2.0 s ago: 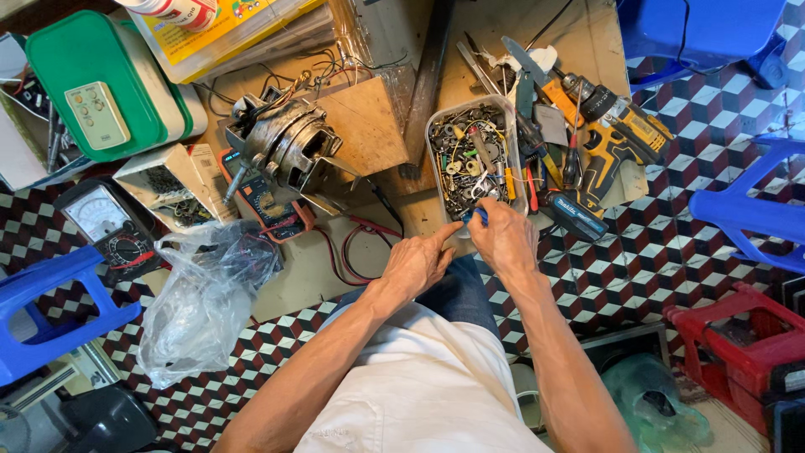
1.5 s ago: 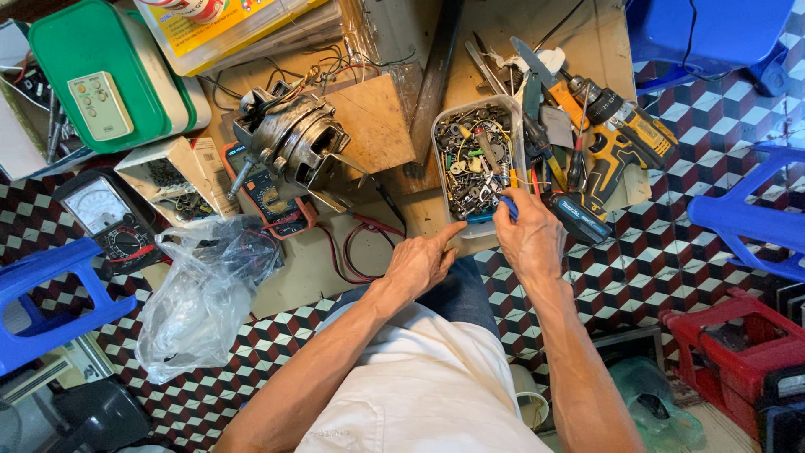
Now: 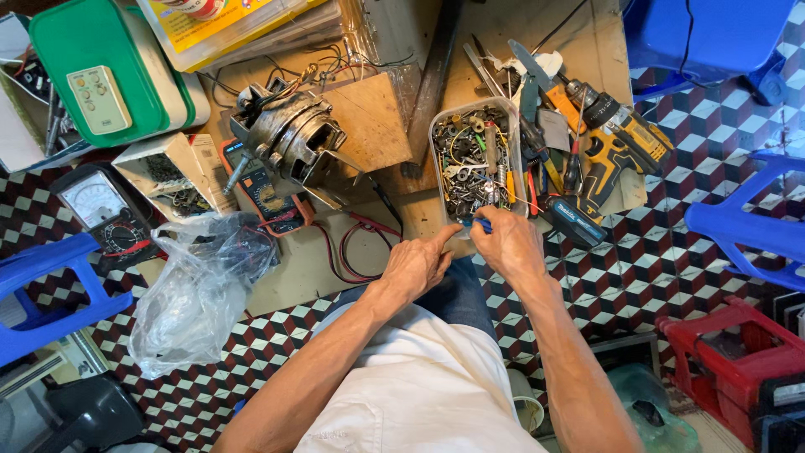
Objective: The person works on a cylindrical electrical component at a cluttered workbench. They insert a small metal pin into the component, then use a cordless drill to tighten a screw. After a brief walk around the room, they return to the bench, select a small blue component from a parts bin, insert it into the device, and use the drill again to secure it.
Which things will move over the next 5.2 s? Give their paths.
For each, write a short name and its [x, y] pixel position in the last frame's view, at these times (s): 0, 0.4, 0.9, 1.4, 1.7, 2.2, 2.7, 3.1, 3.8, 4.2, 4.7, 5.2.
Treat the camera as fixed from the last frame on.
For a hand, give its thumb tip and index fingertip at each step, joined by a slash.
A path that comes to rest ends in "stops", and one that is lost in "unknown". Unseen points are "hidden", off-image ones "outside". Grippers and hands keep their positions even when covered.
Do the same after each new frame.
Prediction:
blue-handled screwdriver: [483, 223] [493, 218] [487, 212] [491, 210] [507, 196] [514, 188] [481, 172] [484, 170] stops
right hand: [478, 220]/[478, 212] [492, 216]/[494, 209] [484, 210]/[486, 203] [485, 203]/[486, 196] [495, 191]/[496, 184] [506, 184]/[511, 171] [484, 207]/[481, 196] [477, 208]/[469, 201] [472, 205]/[469, 200] [467, 206]/[465, 203] [463, 208]/[468, 206] [473, 213]/[471, 209]

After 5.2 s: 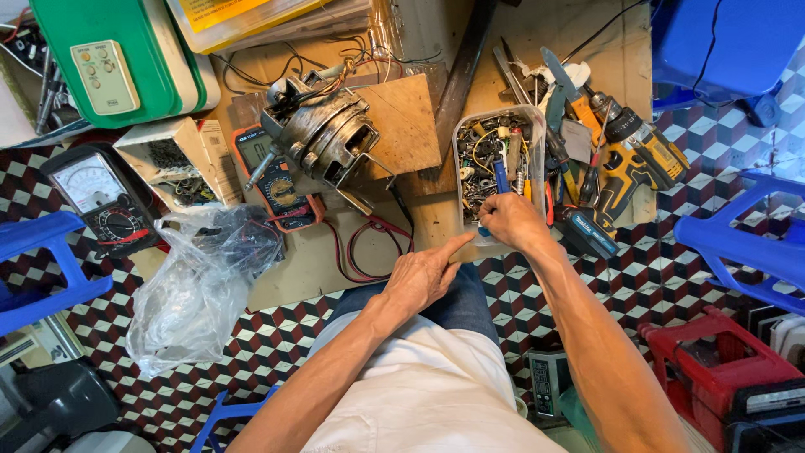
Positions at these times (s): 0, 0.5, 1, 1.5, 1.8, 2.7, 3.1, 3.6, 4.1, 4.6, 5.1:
blue-handled screwdriver: [501, 176] [506, 175] [506, 170] [502, 171] [532, 207] [520, 189] [531, 176] [527, 167] [517, 147] [532, 134] [557, 152]
left hand: [454, 267]/[470, 231] [454, 266]/[472, 232] [454, 265]/[472, 229] [457, 267]/[473, 231] [442, 248]/[439, 216] [478, 233]/[465, 224] [486, 210]/[474, 199] [484, 172]/[476, 174] [487, 180]/[487, 176] stops
right hand: [484, 219]/[482, 215] [503, 202]/[509, 202] [505, 202]/[501, 182] [503, 190]/[516, 188] [545, 219]/[556, 216] [516, 195]/[516, 182] [523, 181]/[528, 171] [524, 173]/[525, 160] [509, 150]/[514, 138] [518, 144]/[521, 135] [546, 156]/[543, 151]

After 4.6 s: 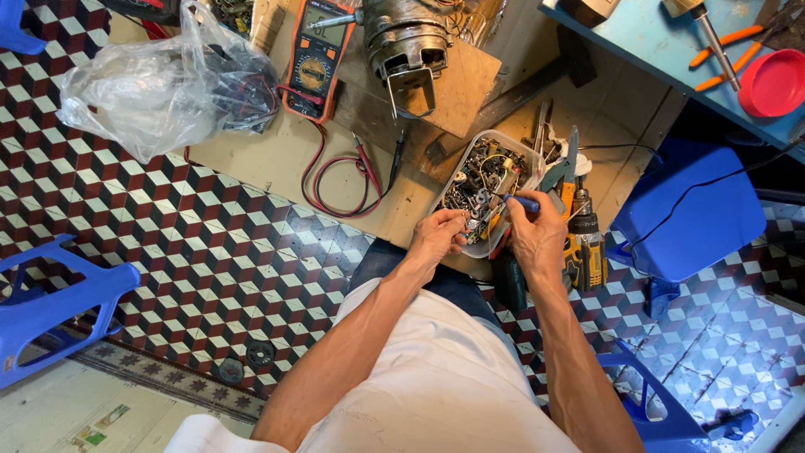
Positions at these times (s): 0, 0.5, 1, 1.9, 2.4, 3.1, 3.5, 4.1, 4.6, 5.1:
blue-handled screwdriver: [523, 203] [530, 229] [520, 235] [502, 231] [495, 230] [512, 244] [523, 247] [483, 243] [492, 218] [497, 221]
long thin metal screw: [465, 221] [463, 222] [439, 219] hidden hidden hidden hidden hidden hidden hidden
left hand: [461, 219]/[467, 218] [464, 223]/[466, 222] [444, 227]/[437, 217] [434, 229]/[427, 219] [434, 228]/[427, 218] [458, 218]/[461, 213] [455, 224]/[457, 221] [441, 238]/[438, 233] [445, 238]/[445, 222] [468, 220]/[462, 208]
right hand: [509, 202]/[515, 199] [521, 226]/[520, 222] [508, 233]/[509, 227] [492, 229]/[499, 223] [484, 229]/[492, 224] [503, 240]/[511, 236] [513, 243]/[518, 239] [472, 242]/[478, 235] [484, 217]/[493, 211] [488, 219]/[496, 212]

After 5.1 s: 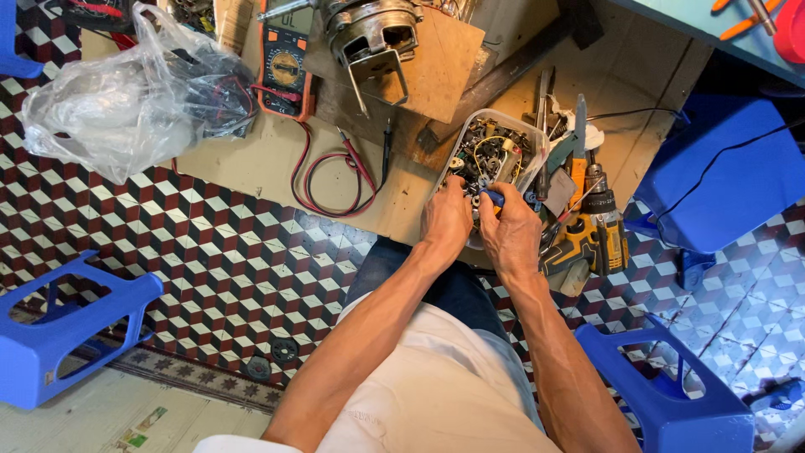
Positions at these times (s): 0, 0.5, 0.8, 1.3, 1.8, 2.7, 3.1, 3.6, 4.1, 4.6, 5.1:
blue-handled screwdriver: [493, 196] [498, 205] [497, 204] [501, 204] [503, 200] [479, 200] [505, 203] [475, 223] [518, 207] [504, 208] [491, 208]
small teal-blue cylindrical component: [449, 215] [449, 215] [449, 215] [449, 215] [449, 215] [449, 215] [449, 215] [449, 215] [476, 203] stops
left hand: [464, 195]/[457, 182] [457, 196]/[450, 186] [457, 194]/[453, 185] [453, 196]/[448, 198] [467, 223]/[463, 213] [429, 210]/[415, 202] [430, 211]/[417, 204] [432, 211]/[420, 204] stops
right hand: [483, 194]/[492, 186] [489, 200]/[498, 195] [490, 201]/[498, 196] [491, 200]/[498, 195] [491, 197]/[496, 191] [469, 198]/[474, 194] [494, 197]/[503, 193] [469, 223]/[478, 214] [506, 197]/[512, 201] [460, 210]/[455, 201] [463, 206]/[462, 201]

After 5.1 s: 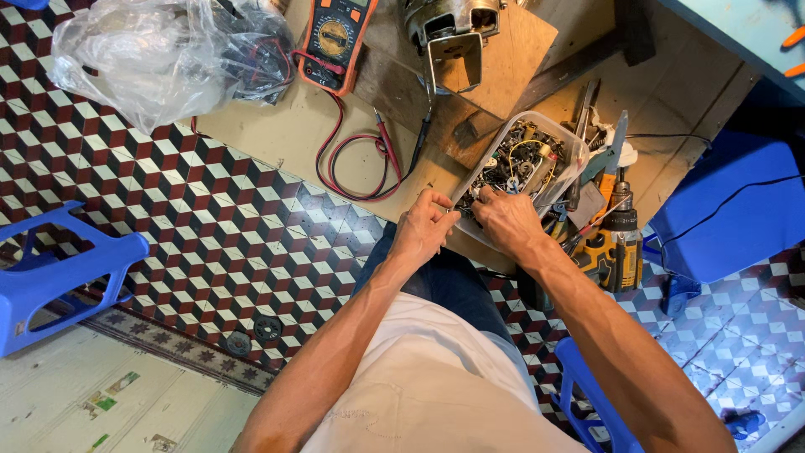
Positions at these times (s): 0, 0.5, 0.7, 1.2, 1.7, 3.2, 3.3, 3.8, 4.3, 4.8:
blue-handled screwdriver: [518, 226] [505, 224] [532, 234] [536, 242] [535, 235] [350, 151] [313, 127] [384, 60] [425, 126] [375, 32]
long thin metal screw: [447, 209] [446, 215] [455, 213] [465, 213] [477, 214] [318, 78] [302, 52] outside [421, 49] outside
left hand: [457, 216]/[447, 206] [457, 219]/[448, 210] [462, 220]/[459, 212] [454, 185]/[482, 195] [474, 194]/[493, 198] [307, 66]/[344, 77] [291, 45]/[334, 61] outside [333, 6]/outside outside
right hand: [484, 218]/[483, 212] [500, 225]/[501, 218] [514, 228]/[512, 225] [515, 230]/[508, 234] [511, 224]/[501, 229] [293, 107]/[324, 83] [262, 79]/[296, 56] outside [418, 69]/[424, 86] outside

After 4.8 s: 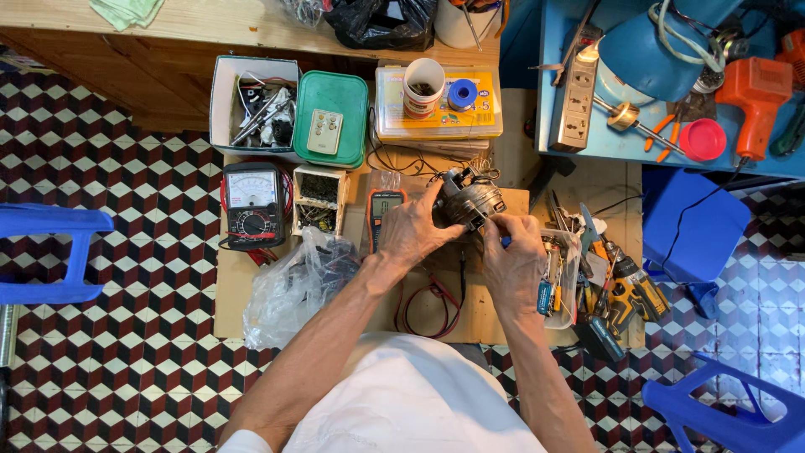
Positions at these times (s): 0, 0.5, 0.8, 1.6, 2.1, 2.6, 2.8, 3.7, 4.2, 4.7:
left hand: [462, 229]/[440, 178] [465, 229]/[438, 179] [466, 229]/[435, 179] [474, 228]/[432, 197] [472, 230]/[435, 198] [473, 229]/[436, 198] [473, 228]/[435, 198] [475, 230]/[439, 199] stops

